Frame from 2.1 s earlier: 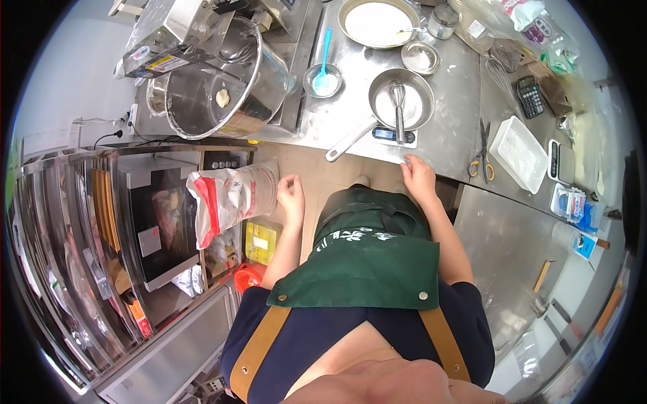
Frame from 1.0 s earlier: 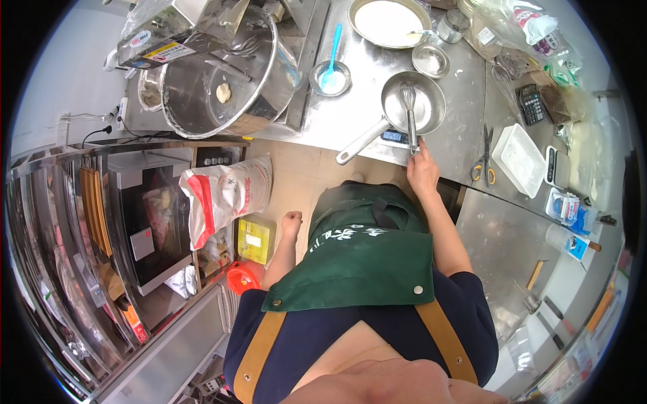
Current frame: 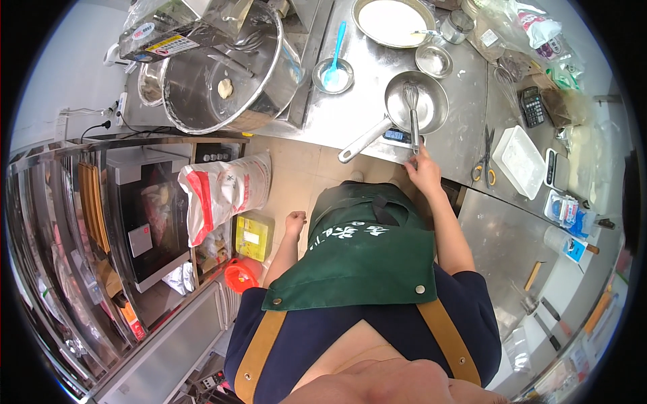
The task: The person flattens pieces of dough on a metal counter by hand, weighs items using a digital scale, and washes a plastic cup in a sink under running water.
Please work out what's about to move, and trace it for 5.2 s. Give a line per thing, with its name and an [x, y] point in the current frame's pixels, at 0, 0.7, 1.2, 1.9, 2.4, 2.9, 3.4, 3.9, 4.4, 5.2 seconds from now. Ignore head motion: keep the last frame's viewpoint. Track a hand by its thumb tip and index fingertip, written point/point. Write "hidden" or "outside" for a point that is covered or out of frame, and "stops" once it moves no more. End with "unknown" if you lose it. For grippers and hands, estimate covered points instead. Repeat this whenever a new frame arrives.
clear plastic measuring cup: [556, 239] [556, 239] [556, 239] [555, 234] [535, 241] [316, 209] [227, 263] [231, 323] [240, 359] [246, 397]
left hand: [302, 213]/[304, 212] [299, 208]/[300, 209] [299, 190]/[296, 197] [309, 181]/[302, 186] [313, 215]/[309, 216] [280, 259]/[282, 257] [323, 293]/[329, 292] [328, 300]/[331, 297] [293, 345]/[295, 343] [284, 387]/[284, 385]
right hand: [408, 166]/[414, 165] [401, 180]/[405, 180] [435, 198]/[440, 195] [547, 237]/[555, 244] [530, 248]/[531, 253] [342, 220]/[341, 215] [238, 249]/[232, 249] [231, 309]/[228, 312] [239, 349]/[236, 351] [244, 391]/[243, 391]

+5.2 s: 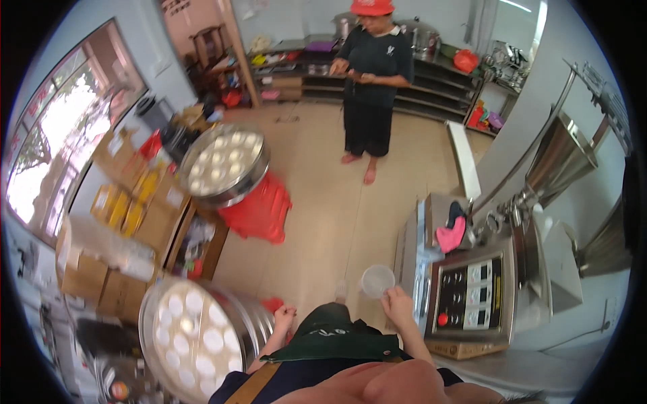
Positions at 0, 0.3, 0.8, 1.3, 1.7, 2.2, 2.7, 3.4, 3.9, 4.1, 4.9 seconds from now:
clear plastic measuring cup: [377, 282] [399, 199] [419, 125] [429, 98] [445, 83] [456, 83] [488, 93] [529, 97] [542, 99] [541, 96] [537, 94]
left hand: [292, 305]/[294, 305] [321, 193]/[321, 195] [351, 147]/[351, 148] [403, 122]/[402, 123] [413, 104]/[412, 105] [419, 81]/[418, 82] [456, 95]/[455, 96] [499, 110]/[498, 111] [529, 110]/[529, 110] [531, 107]/[531, 107] [530, 104]/[529, 104]
right hand: [382, 299]/[386, 295] [396, 233]/[402, 230] [417, 156]/[421, 154] [426, 123]/[429, 123] [442, 105]/[445, 104] [450, 101]/[453, 102] [481, 108]/[483, 109] [526, 108]/[527, 109] [541, 109]/[542, 110] [540, 106]/[541, 106] [534, 100]/[536, 101]

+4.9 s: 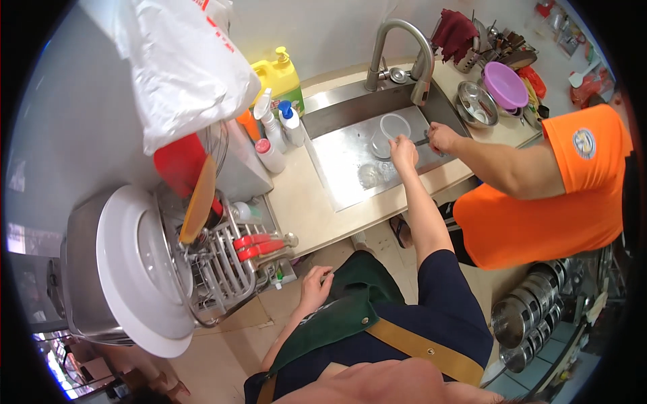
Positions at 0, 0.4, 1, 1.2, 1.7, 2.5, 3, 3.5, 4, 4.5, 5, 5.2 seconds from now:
clear plastic measuring cup: [391, 134] [405, 128] [411, 123] [411, 122] [404, 133] [402, 144] [400, 144] stops
left hand: [331, 275]/[330, 269] [378, 173]/[370, 163] [398, 73]/[384, 67] [394, 75]/[382, 65] [388, 100]/[385, 95] [371, 112]/[368, 109] [371, 114]/[368, 112] [380, 98]/[379, 88] [386, 82]/[393, 73] stops
right hand: [388, 142]/[395, 141] [405, 137]/[410, 137] [416, 136]/[420, 134] [415, 136]/[419, 134] [406, 145]/[410, 144] [404, 155]/[407, 153] stops

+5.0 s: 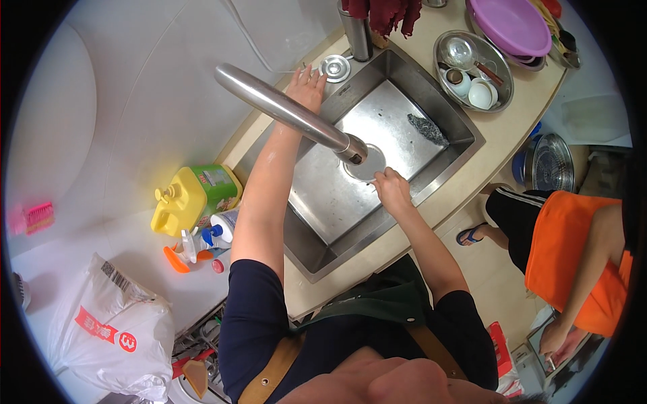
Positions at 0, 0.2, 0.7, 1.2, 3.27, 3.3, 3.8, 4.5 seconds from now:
clear plastic measuring cup: [365, 164] [365, 164] [364, 164] [362, 164] [244, 386] [242, 387] [233, 402] outside
left hand: [313, 90]/[323, 74] [314, 90]/[320, 74] [314, 85]/[315, 70] [313, 84]/[309, 65] [306, 389]/[309, 386] [303, 389]/[306, 387] outside [294, 399]/[295, 397]
right hand: [374, 183]/[379, 182] [373, 184]/[379, 183] [372, 185]/[379, 184] [377, 184]/[379, 180] [246, 385]/[245, 384] [244, 385]/[242, 385] [232, 400]/[231, 400] outside

